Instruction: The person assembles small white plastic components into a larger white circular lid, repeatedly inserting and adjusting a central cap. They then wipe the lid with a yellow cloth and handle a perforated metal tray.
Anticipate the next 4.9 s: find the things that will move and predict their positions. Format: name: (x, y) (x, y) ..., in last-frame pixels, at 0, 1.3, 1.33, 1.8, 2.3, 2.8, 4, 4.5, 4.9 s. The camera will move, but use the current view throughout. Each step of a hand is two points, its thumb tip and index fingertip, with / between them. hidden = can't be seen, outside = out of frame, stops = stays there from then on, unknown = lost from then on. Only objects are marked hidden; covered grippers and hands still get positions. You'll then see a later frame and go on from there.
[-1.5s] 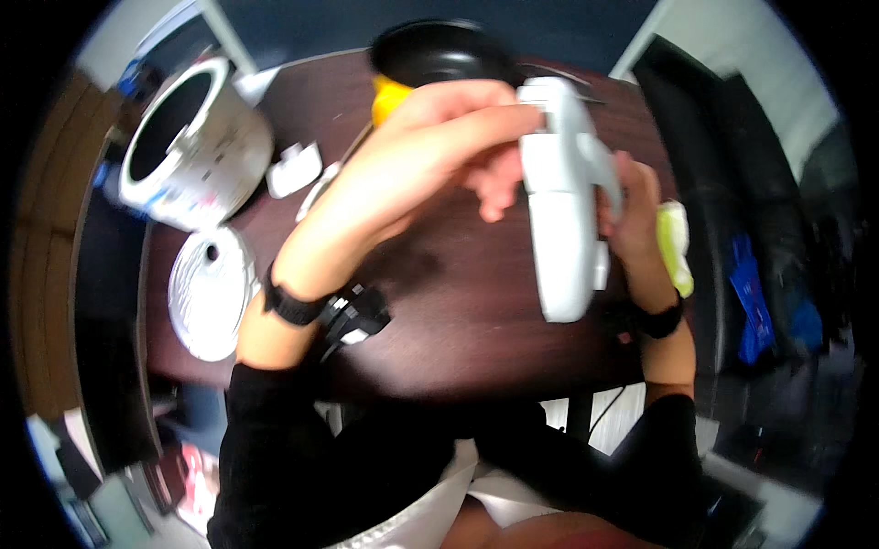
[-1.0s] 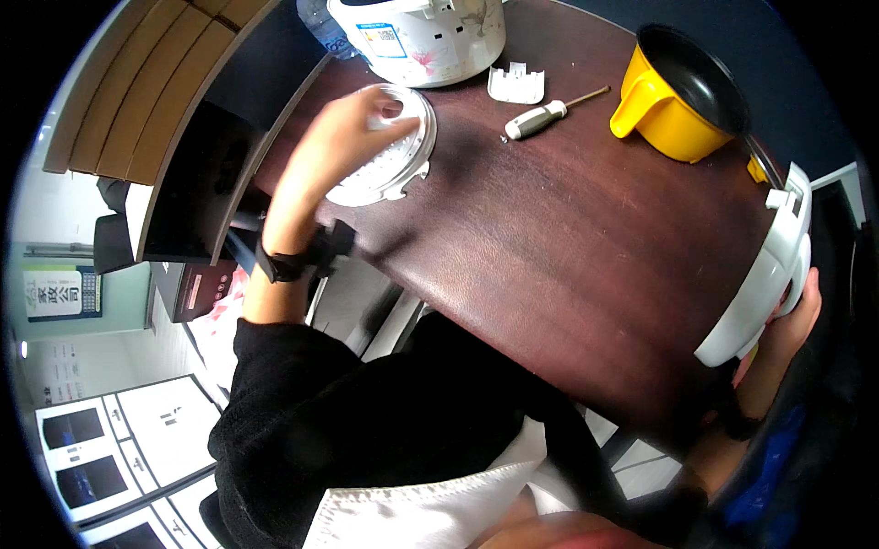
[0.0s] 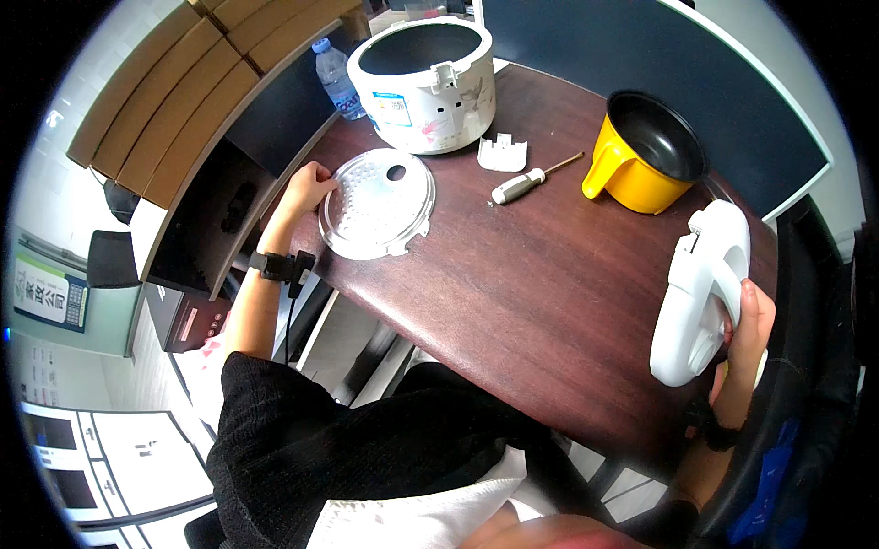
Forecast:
white round rice cooker lid: (702, 292) (701, 293) (701, 293) (685, 296) (656, 307) (659, 297) (701, 269) (666, 279) (637, 284)
perforated round metal plate: (376, 205) (329, 254) (327, 253) (309, 163) (394, 209) (399, 221) (372, 208) (387, 211) (387, 211)
left hand: (336, 179)/(327, 177) (287, 249)/(293, 255) (283, 247)/(289, 251) (242, 159)/(253, 148) (327, 180)/(339, 168) (342, 194)/(353, 182) (327, 195)/(323, 188) (576, 234)/(565, 199) (592, 236)/(592, 226)
right hand: (745, 281)/(727, 303) (747, 279)/(729, 305) (746, 279)/(729, 305) (723, 281)/(722, 310) (655, 313)/(669, 298) (680, 301)/(677, 275) (718, 273)/(705, 248) (696, 315)/(682, 291) (674, 302)/(659, 289)

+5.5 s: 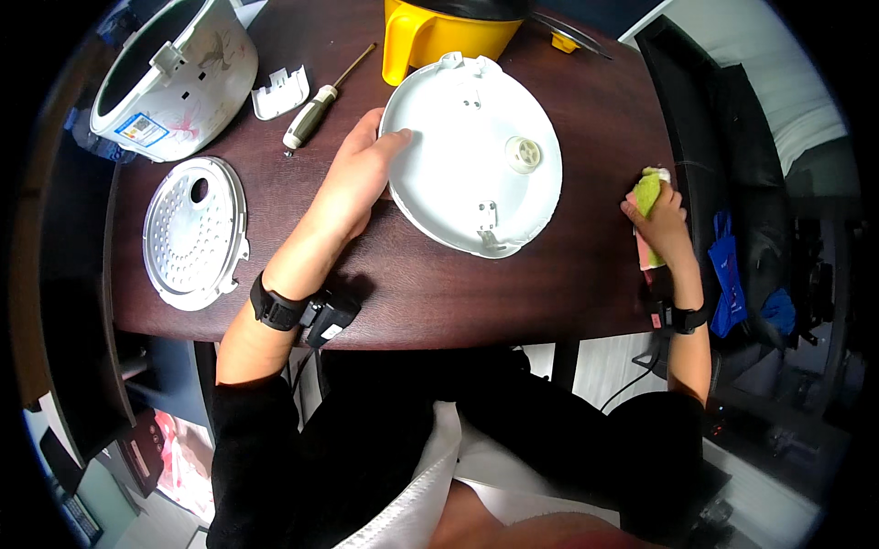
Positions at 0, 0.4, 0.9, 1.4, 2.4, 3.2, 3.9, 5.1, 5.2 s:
white round rice cooker lid: (471, 156) (468, 155) (471, 155) (471, 157) (466, 170) (461, 167) (465, 167) (470, 178) (467, 177)
yellow cleaning cloth: (650, 209) (575, 119) (410, 218) (431, 233) (531, 149) (529, 224) (496, 254) (600, 169) (600, 169)
left hand: (407, 133)/(411, 115) (404, 119)/(410, 104) (395, 110)/(414, 97) (399, 93)/(419, 89) (390, 102)/(414, 97) (397, 101)/(412, 91) (401, 136)/(414, 87) (396, 135)/(407, 98) (400, 133)/(409, 93)
right hand: (626, 205)/(662, 183) (571, 116)/(582, 88) (441, 234)/(425, 206) (460, 251)/(449, 222) (525, 154)/(545, 146) (539, 233)/(534, 198) (492, 270)/(487, 247) (303, 103)/(353, 82) (300, 108)/(351, 84)

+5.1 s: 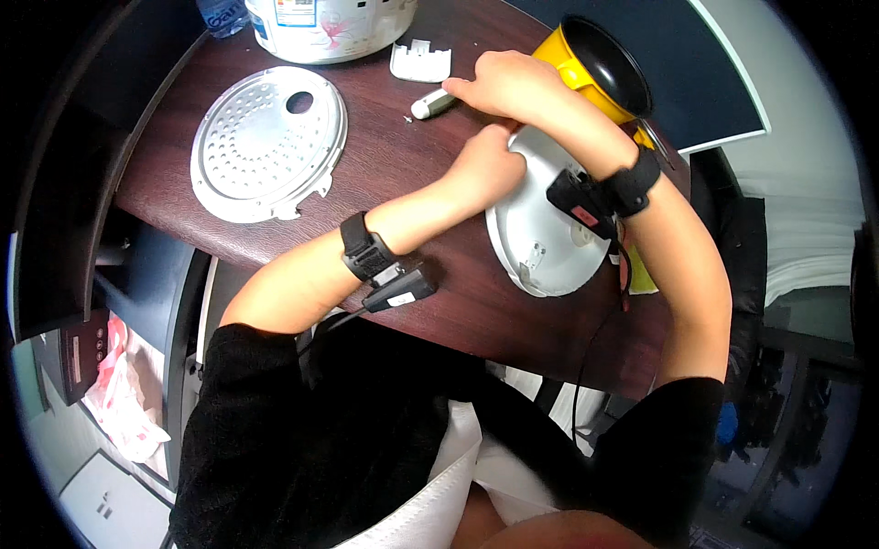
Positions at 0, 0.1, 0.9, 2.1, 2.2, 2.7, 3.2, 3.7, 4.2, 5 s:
gray-handled screwdriver: (441, 99) (441, 99) (447, 100) (658, 293) (654, 301) (662, 284) (666, 294) (664, 293) (667, 284) (667, 286)
small white plastic hinge cover: (420, 62) (420, 62) (420, 62) (420, 62) (420, 62) (420, 62) (431, 61) (511, 61) (656, 176) (613, 166)
left hand: (505, 156)/(524, 129) (513, 156)/(531, 127) (533, 155)/(545, 131) (434, 128)/(423, 115) (414, 125)/(406, 112) (413, 40)/(410, 37) (434, 82)/(408, 51) (502, 94)/(497, 51) (643, 193)/(641, 161) (628, 154)/(624, 148)
right hand: (447, 84)/(490, 91) (439, 86)/(486, 92) (434, 88)/(468, 117) (666, 297)/(645, 302) (659, 307)/(640, 310) (672, 286)/(648, 294) (677, 293)/(652, 302) (671, 291)/(646, 300) (670, 286)/(651, 280) (667, 287)/(651, 279)

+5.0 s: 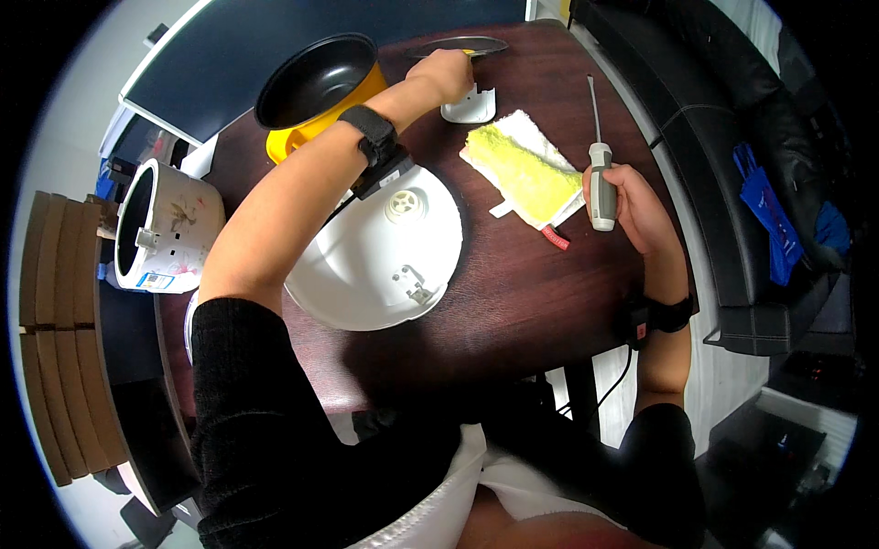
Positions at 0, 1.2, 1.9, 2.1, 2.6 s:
white round rice cooker lid: (375, 248) (375, 248) (260, 262) (227, 234) (251, 209)
gray-handled screwdriver: (602, 170) (574, 200) (462, 246) (392, 224) (382, 207)
left hand: (463, 83)/(461, 80) (286, 245)/(281, 237) (215, 240)/(226, 218) (196, 213)/(200, 183) (227, 162)/(234, 127)
right hand: (605, 170)/(582, 178) (582, 204)/(565, 224) (455, 247)/(463, 269) (383, 215)/(398, 246) (370, 215)/(390, 221)

